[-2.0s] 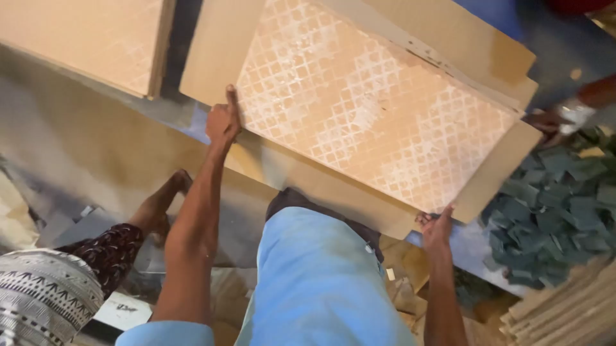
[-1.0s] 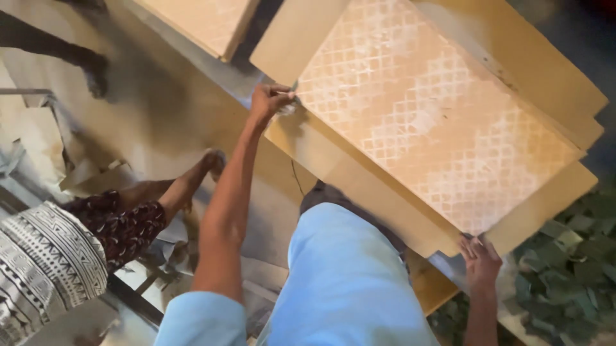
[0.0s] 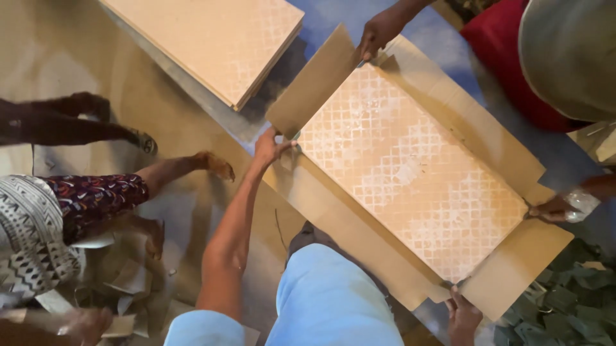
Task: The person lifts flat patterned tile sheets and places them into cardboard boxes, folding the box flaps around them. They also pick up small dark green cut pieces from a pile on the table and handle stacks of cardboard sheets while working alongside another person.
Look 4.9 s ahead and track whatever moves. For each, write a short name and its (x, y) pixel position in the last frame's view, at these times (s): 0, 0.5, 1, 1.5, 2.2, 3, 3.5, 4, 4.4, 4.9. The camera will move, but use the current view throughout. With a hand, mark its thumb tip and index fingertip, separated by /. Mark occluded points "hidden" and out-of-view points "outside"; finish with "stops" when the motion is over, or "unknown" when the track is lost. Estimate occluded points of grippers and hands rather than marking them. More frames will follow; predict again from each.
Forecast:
cardboard box blank: (361, 226) (361, 225) (353, 226) (361, 212) (381, 195) (403, 194) (604, 200) hidden hidden hidden
cardboard box blank: hidden hidden hidden hidden outside outside outside (441, 194) (373, 136) (466, 237)
left hand: (297, 143)/(284, 132) (312, 161)/(306, 129) (301, 142)/(286, 145) (293, 132)/(282, 137) (359, 220)/(371, 191) (392, 241)/(403, 221) outside (342, 225)/(341, 218) (313, 198)/(315, 199) (342, 265)/(337, 262)
right hand: (455, 289)/(464, 284) (439, 280)/(462, 275) (446, 272)/(444, 268) (434, 264)/(422, 263) (455, 297)/(472, 292) outside outside (355, 280)/(362, 262) (391, 304)/(395, 296) outside

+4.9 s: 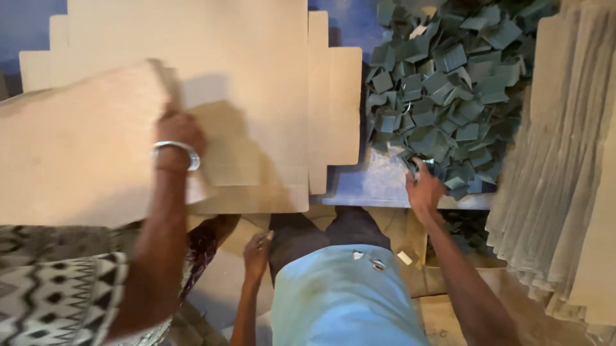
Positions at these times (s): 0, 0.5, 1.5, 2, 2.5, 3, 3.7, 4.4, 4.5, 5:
dark green corner piece: hidden hidden (362, 241) (339, 230) (351, 219) (334, 209) (114, 237) (95, 231) (93, 230) (96, 237)
dark green corner piece: hidden hidden hidden hidden hidden hidden (313, 218) (344, 183) (346, 177) (315, 190)
left hand: (269, 234)/(268, 235) (345, 243)/(339, 232) (352, 243)/(352, 235) (322, 223)/(339, 225) (342, 217)/(351, 211) (327, 210)/(336, 206) (114, 238)/(116, 238) (93, 230)/(95, 224) (83, 222)/(92, 223) (76, 223)/(94, 227)
right hand: (406, 171)/(415, 160) (439, 165)/(438, 168) (375, 250)/(364, 237) (349, 248)/(351, 242) (368, 226)/(364, 223) (348, 216)/(346, 211) (306, 195)/(306, 195) (346, 195)/(349, 184) (345, 186)/(350, 180) (314, 180)/(313, 183)

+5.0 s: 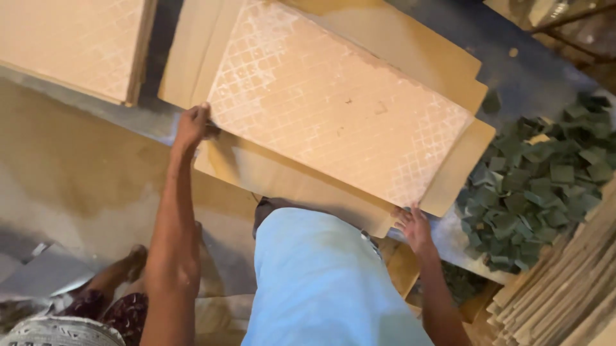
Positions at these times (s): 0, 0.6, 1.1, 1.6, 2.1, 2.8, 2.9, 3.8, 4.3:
cardboard box blank: (298, 185) (298, 185) (298, 185) (298, 185) (293, 171) (289, 187) (290, 179) (305, 181) (271, 166)
dark green corner piece: (212, 128) (219, 136) (219, 121) (206, 112) (208, 112) hidden hidden hidden hidden
dark green corner piece: (407, 210) (418, 197) (415, 199) (413, 193) (415, 190) hidden hidden hidden hidden
left hand: (205, 103)/(211, 115) (209, 109)/(216, 130) (209, 97)/(218, 118) (201, 100)/(202, 113) (204, 113)/(164, 103) (216, 120)/(213, 118) (207, 117)/(192, 128) (188, 117)/(195, 128) (271, 164)/(268, 158)
right hand: (416, 203)/(405, 203) (433, 185)/(418, 193) (430, 185)/(413, 197) (425, 180)/(411, 187) (421, 196)/(423, 191) (410, 185)/(410, 183) (409, 186)/(403, 184) (400, 197)/(392, 206) (400, 218)/(399, 205)

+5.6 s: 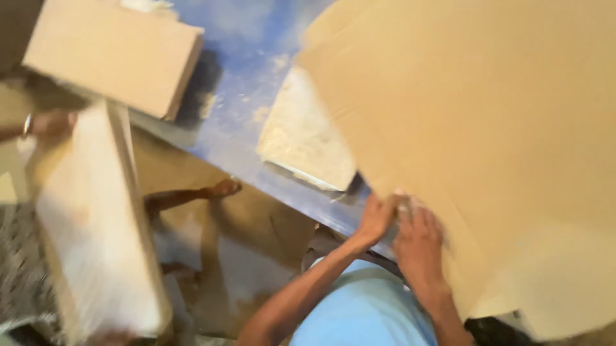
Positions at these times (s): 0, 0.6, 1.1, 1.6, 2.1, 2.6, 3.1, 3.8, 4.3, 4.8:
cardboard box blank: (472, 144) (293, 120) (440, 159) stops
dark green corner piece: hidden hidden hidden (440, 261) (421, 269) (407, 257) (420, 262) (290, 192) (226, 150) (229, 144)
dark green corner piece: hidden hidden hidden hidden hidden (430, 257) (472, 270) (443, 211) (432, 207) (433, 203)
left hand: (399, 194)/(405, 197) (293, 196)/(287, 190) (334, 235)/(330, 233) (448, 271)/(441, 258) (416, 265)/(416, 263) (403, 255)/(402, 248) (418, 257)/(418, 252) (289, 194)/(290, 193) (225, 149)/(224, 154) (231, 143)/(231, 151)
right hand: (408, 228)/(410, 200) (380, 247)/(382, 236) (500, 256)/(511, 246) (491, 269)/(484, 267) (421, 287)/(426, 282) (437, 259)/(435, 252) (475, 273)/(475, 264) (446, 202)/(441, 212) (430, 205)/(429, 206) (432, 201)/(434, 204)

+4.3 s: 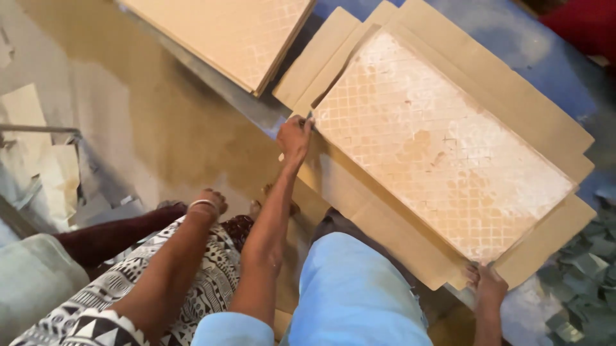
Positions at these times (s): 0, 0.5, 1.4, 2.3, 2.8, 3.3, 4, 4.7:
cardboard box blank: (380, 207) (380, 207) (380, 207) (373, 205) (363, 201) (344, 167) (429, 163) hidden
left hand: (312, 119)/(306, 121) (315, 111)/(309, 118) (304, 116)/(294, 113) (321, 137)/(312, 107) (305, 121)/(299, 128) (300, 131)/(280, 112) (434, 241)/(440, 221) outside
right hand: (481, 264)/(477, 263) (482, 259)/(479, 260) (481, 268)/(479, 269) (453, 253)/(472, 250) (470, 249)/(461, 247) (431, 251)/(435, 246) outside outside

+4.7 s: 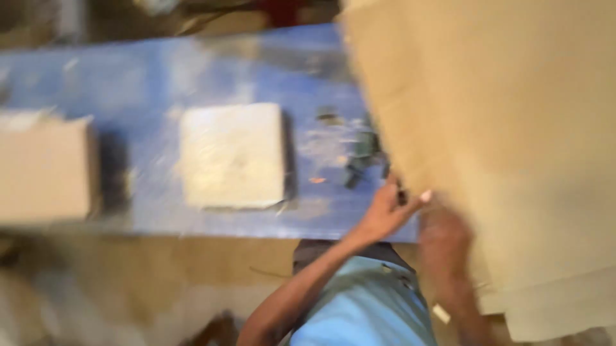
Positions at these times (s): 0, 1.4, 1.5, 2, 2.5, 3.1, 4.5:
cardboard box blank: (501, 144) (247, 134) stops
dark green corner piece: hidden (461, 172) (462, 175) (432, 196) (400, 227) (368, 259) hidden
dark green corner piece: hidden hidden hidden hidden (455, 189) (455, 213) (457, 240)
left hand: (413, 199)/(401, 166) (284, 222)/(288, 223) (308, 230)/(311, 229) (425, 205)/(418, 190) (355, 249)/(359, 242) (369, 260)/(369, 249) (372, 266)/(369, 260)
right hand: (435, 215)/(434, 203) (456, 189)/(465, 174) (460, 187)/(465, 175) (441, 220)/(438, 207) (452, 200)/(455, 186) (455, 221)/(455, 202) (456, 243)/(466, 255)

